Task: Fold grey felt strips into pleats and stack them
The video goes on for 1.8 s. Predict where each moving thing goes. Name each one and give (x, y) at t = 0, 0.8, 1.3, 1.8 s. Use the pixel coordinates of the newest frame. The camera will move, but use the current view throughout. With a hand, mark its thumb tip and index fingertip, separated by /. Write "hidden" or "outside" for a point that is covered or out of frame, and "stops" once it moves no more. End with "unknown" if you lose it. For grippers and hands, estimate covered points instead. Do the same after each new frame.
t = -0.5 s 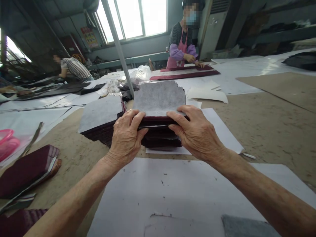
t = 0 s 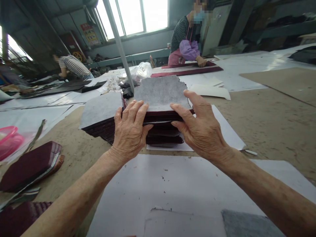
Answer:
left hand: (152, 124)/(149, 104) (149, 121)/(143, 101) (155, 125)/(144, 100) (148, 116)/(142, 97)
right hand: (177, 120)/(173, 105) (174, 115)/(174, 99) (173, 120)/(181, 95) (172, 108)/(167, 105)

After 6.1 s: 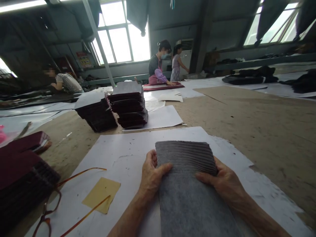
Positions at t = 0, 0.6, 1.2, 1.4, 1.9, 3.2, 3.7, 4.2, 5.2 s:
bundle of grey felt strips: (190, 194) (189, 194) (193, 198) (192, 191) (189, 194) (179, 185) (176, 185) (177, 187) (183, 186)
left hand: (170, 164)/(161, 151) (171, 167)/(169, 159) (176, 167)/(176, 164) (174, 166)/(173, 159) (175, 168)/(173, 163) (165, 163)/(164, 155) (162, 154)/(162, 151) (158, 153)/(151, 140) (191, 179)/(178, 156)
right hand: (196, 172)/(196, 158) (198, 172)/(196, 165) (197, 170)/(195, 159) (199, 166)/(193, 162) (197, 169)/(193, 159) (188, 167)/(183, 157) (182, 160)/(183, 152) (185, 158)/(188, 145) (176, 144)/(173, 139)

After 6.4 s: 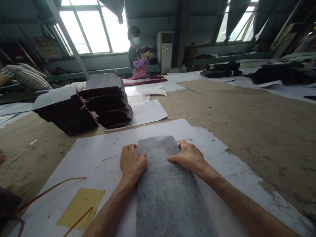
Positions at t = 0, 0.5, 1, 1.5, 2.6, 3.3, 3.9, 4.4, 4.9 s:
bundle of grey felt strips: (166, 188) (165, 181) (164, 177) (166, 175) (163, 175) (164, 179) (167, 196) (171, 211) (169, 206)
left hand: (142, 152)/(136, 145) (143, 152)/(133, 143) (148, 145)/(148, 143) (148, 149)/(149, 144) (148, 147)/(147, 143) (149, 146)/(148, 143) (144, 152)/(150, 147) (144, 151)/(150, 150) (149, 152)/(150, 149)
right hand: (170, 158)/(176, 150) (168, 151)/(165, 140) (171, 146)/(168, 140) (170, 146)/(167, 143) (172, 143)/(169, 139) (171, 141)/(170, 138) (156, 172)/(154, 154) (153, 213)/(139, 184) outside

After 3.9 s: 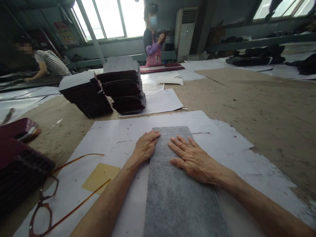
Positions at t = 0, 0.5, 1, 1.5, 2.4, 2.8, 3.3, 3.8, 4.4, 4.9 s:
bundle of grey felt strips: (179, 183) (183, 197) (182, 192) (182, 184) (181, 178) (180, 177) (182, 175) (182, 175) (179, 174) (180, 171)
left hand: (157, 139)/(164, 135) (157, 139)/(164, 138) (163, 140)/(163, 137) (158, 138)/(163, 138) (158, 139)/(163, 135) (157, 140)/(159, 131) (157, 139)/(155, 129) (157, 139)/(154, 126) (155, 139)/(156, 135) (155, 140)/(156, 136)
right hand: (170, 159)/(168, 143) (167, 195)/(153, 167) outside/(154, 228) (192, 157)/(189, 146) (187, 146)/(193, 143) (186, 140)/(195, 133) (184, 140)/(185, 135) (187, 139)/(186, 132) (188, 139)/(186, 130) (187, 141)/(185, 134)

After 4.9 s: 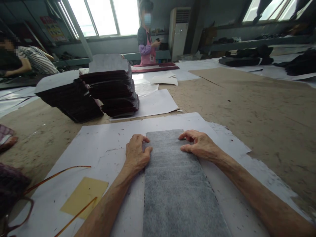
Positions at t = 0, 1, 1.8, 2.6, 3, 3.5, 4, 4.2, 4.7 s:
left hand: (149, 147)/(149, 143) (149, 145)/(146, 151) (148, 145)/(146, 150) (149, 146)/(149, 133) (149, 146)/(149, 141) (147, 143)/(145, 145) (146, 143)/(146, 148) (146, 144)/(146, 148) (145, 143)/(144, 141)
right hand: (182, 147)/(180, 139) (183, 148)/(188, 144) (185, 142)/(191, 148) (184, 143)/(182, 138) (183, 143)/(187, 141) (186, 142)/(192, 149) (186, 143)/(192, 149) (187, 144)/(191, 149) (185, 142)/(189, 135)

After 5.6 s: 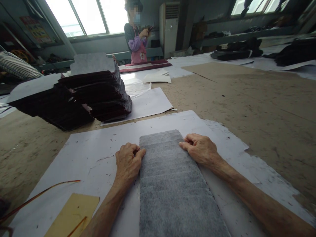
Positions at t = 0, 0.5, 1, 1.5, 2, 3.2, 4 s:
left hand: (142, 150)/(141, 155) (142, 150)/(141, 152) (144, 150)/(147, 144) (144, 150)/(147, 144) (143, 150)/(139, 137) (143, 150)/(141, 145) (141, 147)/(141, 154)
right hand: (182, 142)/(187, 147) (182, 143)/(186, 145) (178, 141)/(177, 129) (177, 142)/(173, 132) (175, 141)/(177, 134) (181, 144)/(185, 149) (184, 145)/(191, 154)

